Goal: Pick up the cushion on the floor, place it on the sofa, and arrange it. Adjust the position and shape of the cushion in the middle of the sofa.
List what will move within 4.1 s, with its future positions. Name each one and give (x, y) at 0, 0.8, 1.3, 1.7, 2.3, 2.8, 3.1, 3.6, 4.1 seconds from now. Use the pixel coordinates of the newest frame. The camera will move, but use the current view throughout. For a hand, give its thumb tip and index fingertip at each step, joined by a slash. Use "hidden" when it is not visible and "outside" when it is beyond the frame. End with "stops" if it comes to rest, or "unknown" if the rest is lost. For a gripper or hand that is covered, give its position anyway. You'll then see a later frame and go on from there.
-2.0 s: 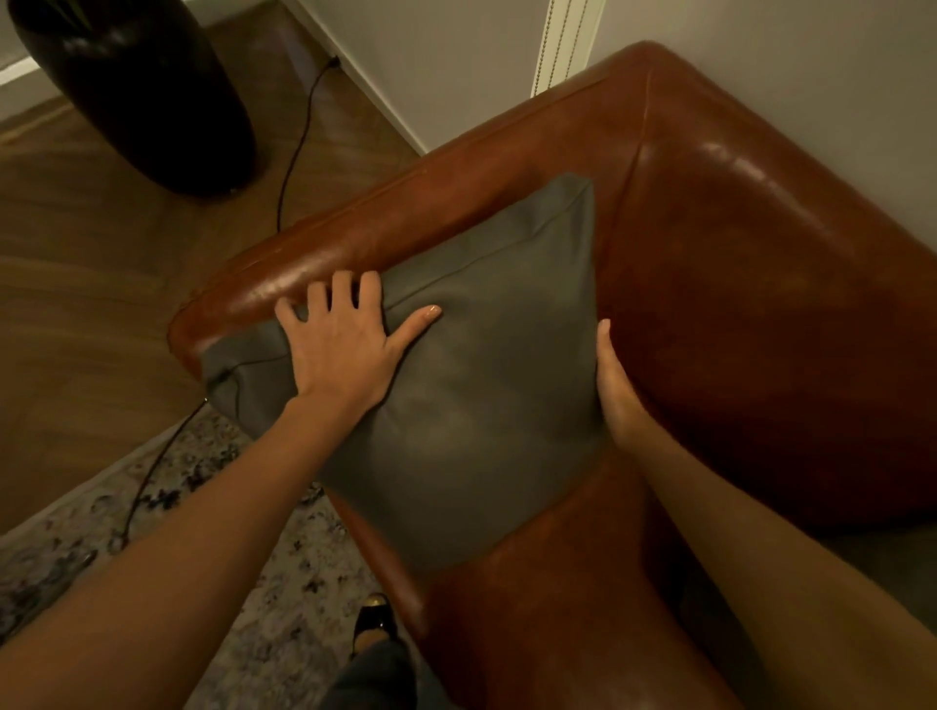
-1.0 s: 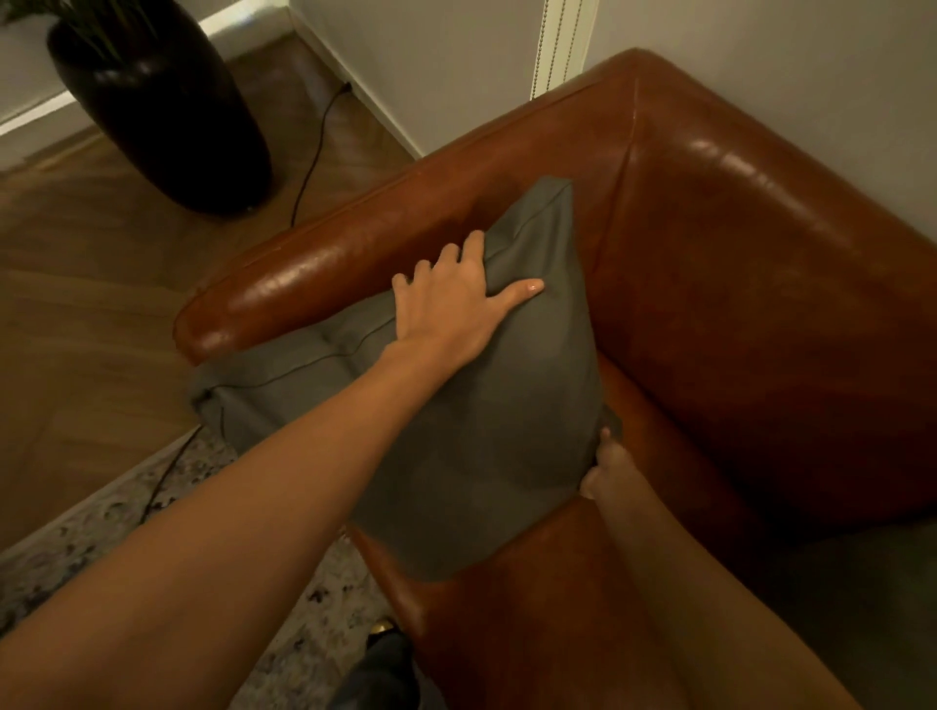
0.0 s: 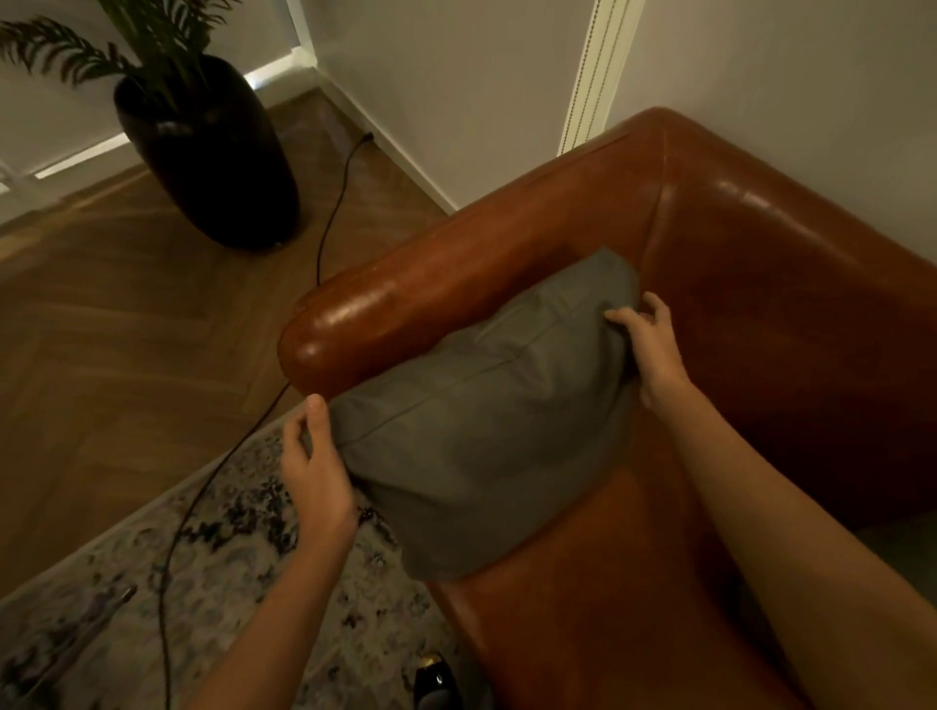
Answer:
gray square cushion: (490, 417) (495, 411) (491, 412) (512, 410) (505, 426) (494, 414) (492, 412) (527, 392) (527, 392)
left hand: (314, 396)/(324, 391) (307, 406)/(325, 416) (299, 452)/(310, 431) (311, 439)/(338, 440) (326, 417)/(284, 410) (498, 417)/(484, 358) (500, 418)/(479, 357) (522, 485)/(539, 448) outside
right hand: (604, 308)/(636, 296) (637, 257)/(641, 253) (636, 261)/(622, 256) (651, 256)/(647, 260) (628, 302)/(638, 281) (550, 322)/(567, 283) (551, 328)/(568, 289) (693, 478)/(679, 465) outside

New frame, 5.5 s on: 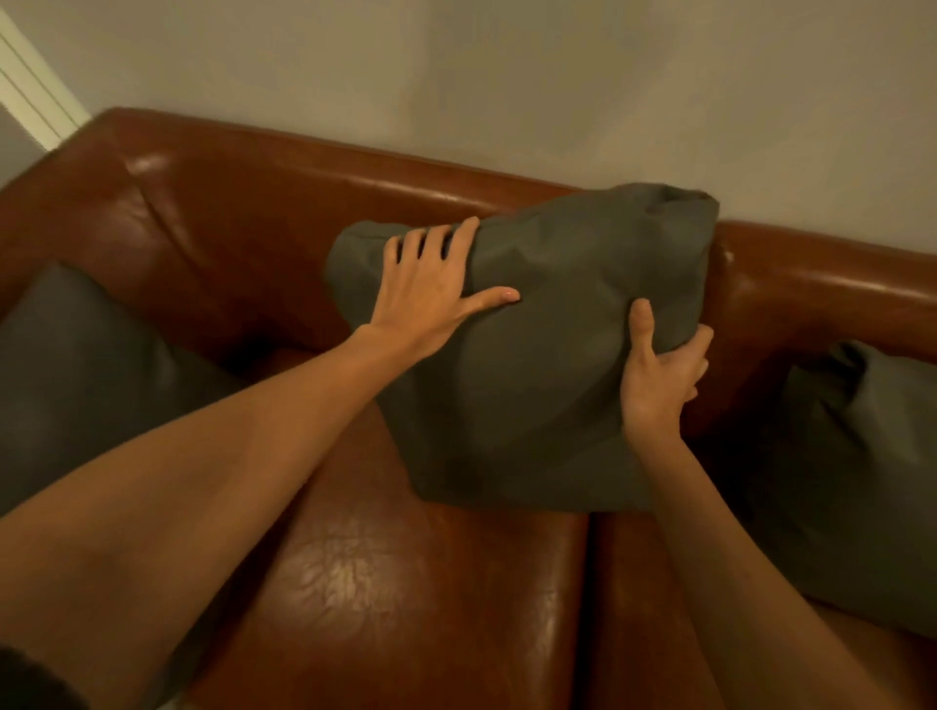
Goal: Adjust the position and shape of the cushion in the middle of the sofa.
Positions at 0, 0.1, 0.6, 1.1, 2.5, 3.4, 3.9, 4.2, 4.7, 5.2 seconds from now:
gray square cushion: (534, 351) (517, 339) (488, 365) (470, 369) (509, 363) (518, 377) (511, 367) (495, 367) (480, 367) (462, 366)
left hand: (513, 285)/(466, 226) (471, 280)/(427, 219) (340, 352)/(302, 325) (292, 282)/(300, 299) (356, 247)/(370, 248) (363, 239)/(335, 233) (341, 233)/(336, 224) (342, 232)/(323, 222) (601, 280)/(590, 255) (661, 330)/(644, 260)
right hand: (644, 300)/(671, 322) (608, 275)/(645, 298) (378, 264)/(442, 242) (454, 270)/(488, 247) (510, 257)/(532, 239) (370, 213)/(382, 226) (416, 215)/(423, 235) (632, 257)/(632, 259) (643, 288)/(632, 298) (666, 278)/(655, 288)

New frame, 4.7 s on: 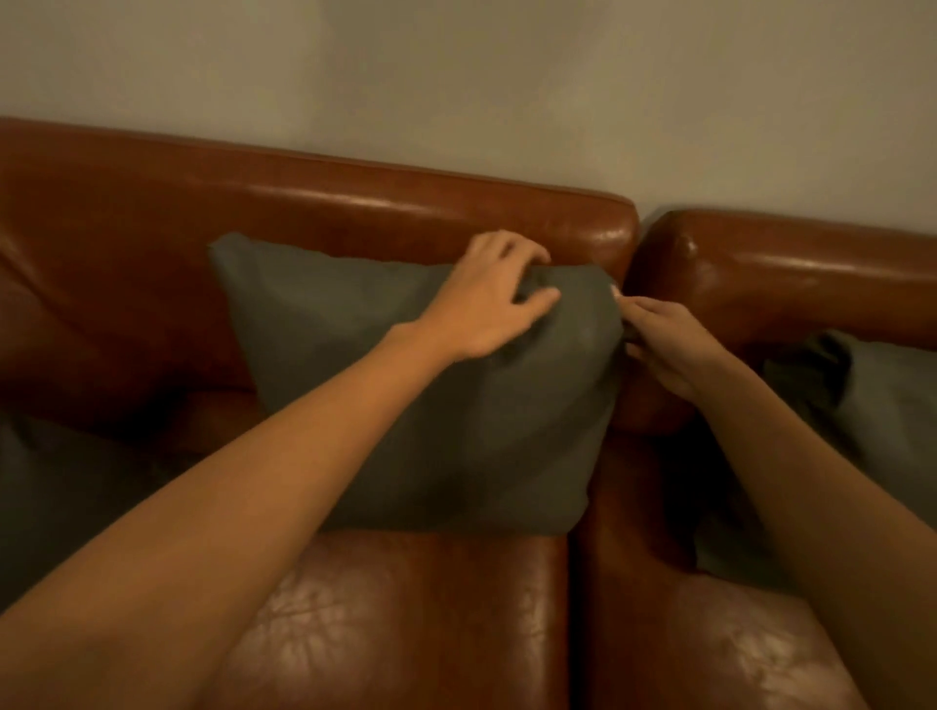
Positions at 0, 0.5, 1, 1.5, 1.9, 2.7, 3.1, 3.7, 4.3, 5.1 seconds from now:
gray square cushion: (432, 388) (455, 382) (460, 379) (452, 379) (454, 383) (439, 384) (461, 468) (448, 455) (425, 460) (401, 480)
left hand: (556, 292)/(540, 261) (628, 341)/(600, 259) (634, 342)/(592, 255) (609, 321)/(564, 252) (258, 248)/(235, 227) (262, 366)/(295, 378) (260, 536)/(284, 535) (279, 605)/(289, 592) (266, 606)/(274, 583) (246, 598)/(254, 599)
right hand: (603, 293)/(591, 304) (627, 278)/(616, 290) (634, 268)/(633, 281) (642, 268)/(634, 288) (664, 262)/(655, 305) (615, 394)/(585, 390) (628, 467)/(631, 479) (285, 587)/(287, 535) (299, 563)/(297, 543) (290, 565)/(283, 537)

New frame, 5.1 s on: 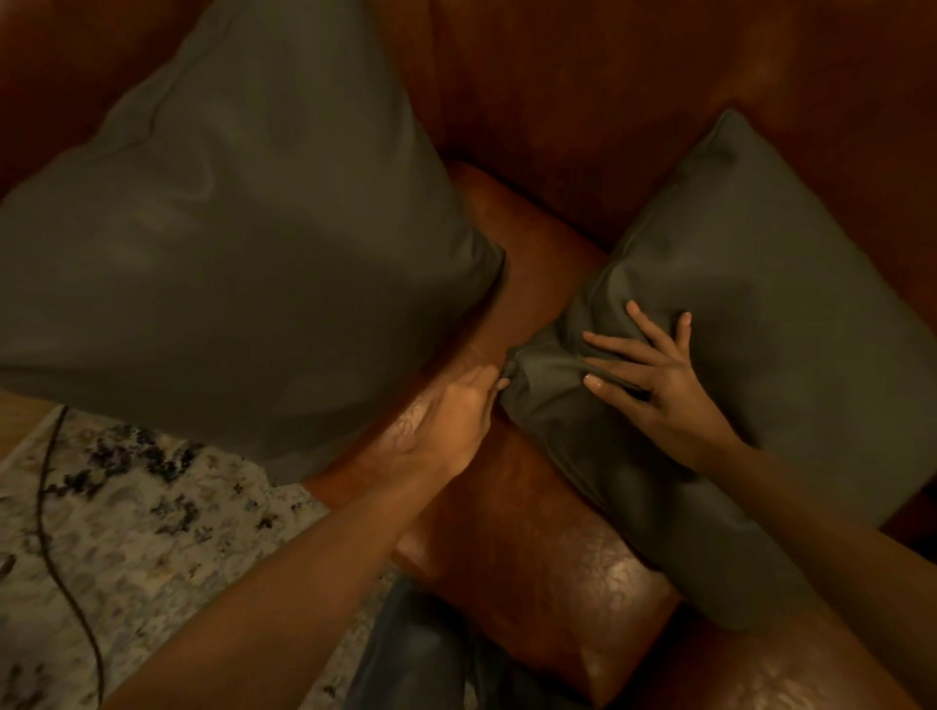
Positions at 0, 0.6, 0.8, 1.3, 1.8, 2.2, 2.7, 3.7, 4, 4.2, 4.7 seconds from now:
gray square cushion: (739, 366) (724, 373) (726, 368) (722, 369) (715, 373) (714, 377) (698, 382) (686, 375) stops
left hand: (499, 380)/(497, 385) (492, 376)/(481, 363) (485, 373)/(483, 367) (482, 378)/(466, 374) (455, 378)/(473, 373) (443, 372)/(459, 379) (452, 394)/(446, 392) (678, 620)/(775, 605) (674, 595)/(786, 603) stops
right hand: (591, 379)/(576, 350) (555, 374)/(553, 341) (524, 366)/(521, 334) (523, 354)/(538, 347) (488, 405)/(483, 357) (572, 385)/(571, 338) (813, 549)/(848, 522) (695, 607)/(693, 589) (702, 619)/(696, 615) (692, 620)/(692, 611) (688, 598)/(681, 585)

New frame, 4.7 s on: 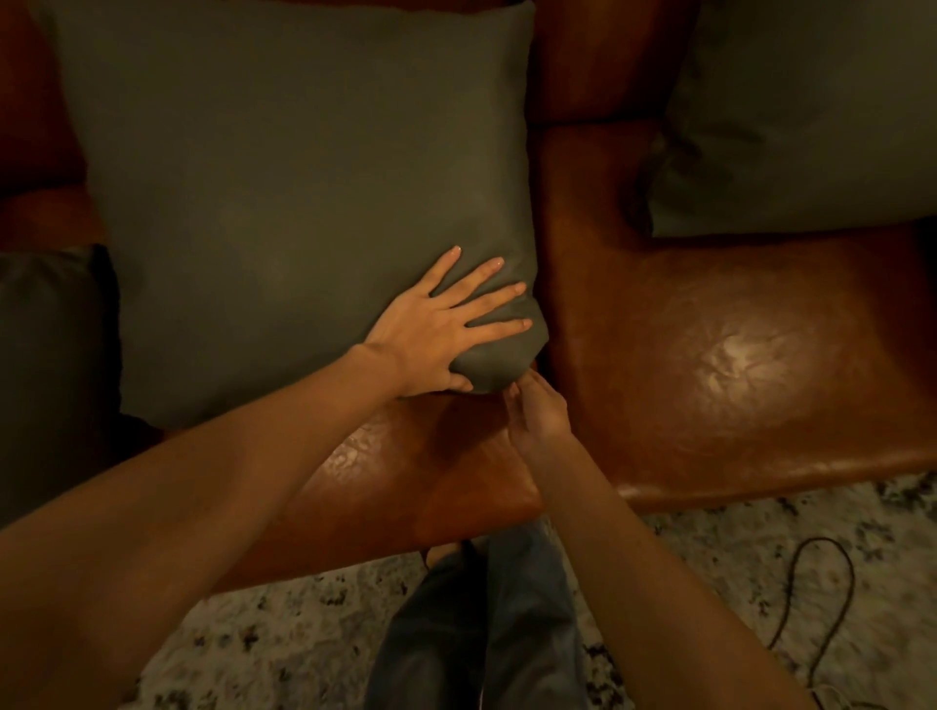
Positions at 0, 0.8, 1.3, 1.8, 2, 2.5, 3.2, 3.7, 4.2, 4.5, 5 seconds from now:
gray square cushion: (307, 198) (310, 200) (310, 204) (346, 214) (342, 222) (315, 93) (312, 21) (323, 29) (316, 39) (304, 25) (302, 30)
left hand: (479, 378)/(534, 307) (480, 383)/(534, 308) (486, 385)/(529, 304) (198, 160)/(146, 99) (136, 116)/(80, 158) outside outside outside outside outside outside
right hand: (507, 371)/(507, 365) (552, 403)/(550, 413) (546, 346)/(533, 354) (501, 145)/(521, 165) (483, 43)/(489, 125) outside outside outside outside outside outside

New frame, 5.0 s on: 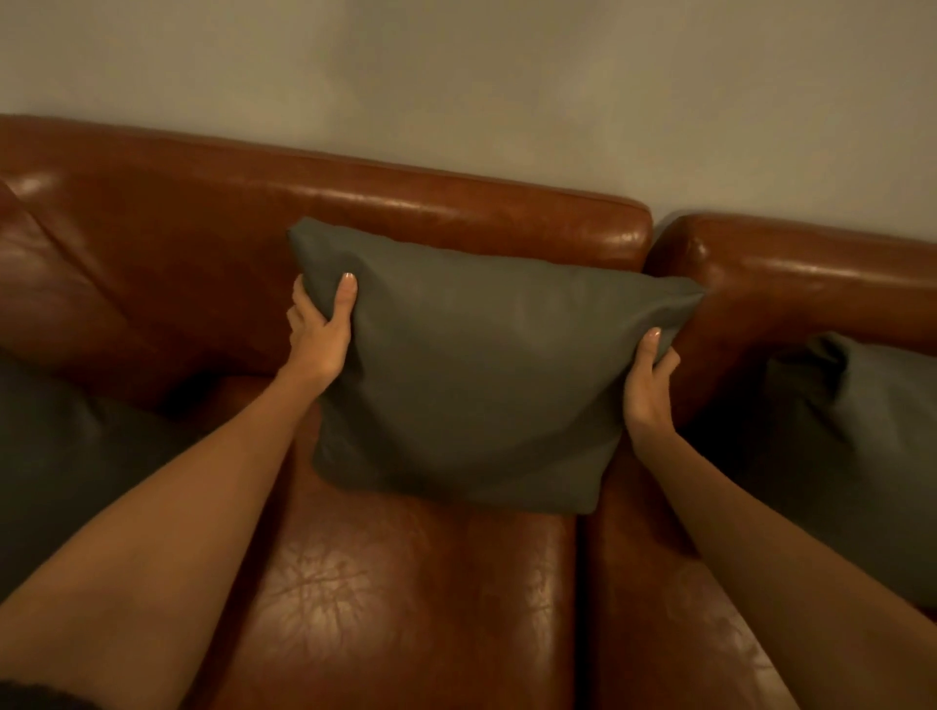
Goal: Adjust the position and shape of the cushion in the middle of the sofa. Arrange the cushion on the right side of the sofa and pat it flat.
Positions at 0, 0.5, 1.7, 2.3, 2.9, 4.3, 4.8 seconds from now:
gray square cushion: (857, 461) (857, 461) (901, 466) (820, 592) (852, 615) (864, 613) (867, 623)
left hand: (348, 274)/(299, 274) (516, 276)/(518, 251) (869, 402)/(778, 386) (820, 493)/(721, 460) (739, 480)/(749, 488) (742, 460)/(710, 440) (714, 438)/(728, 451)
right hand: (656, 327)/(661, 333) (768, 327)/(764, 329) outside outside (798, 452)/(759, 459) (811, 467)/(803, 505) (829, 474)/(857, 527)

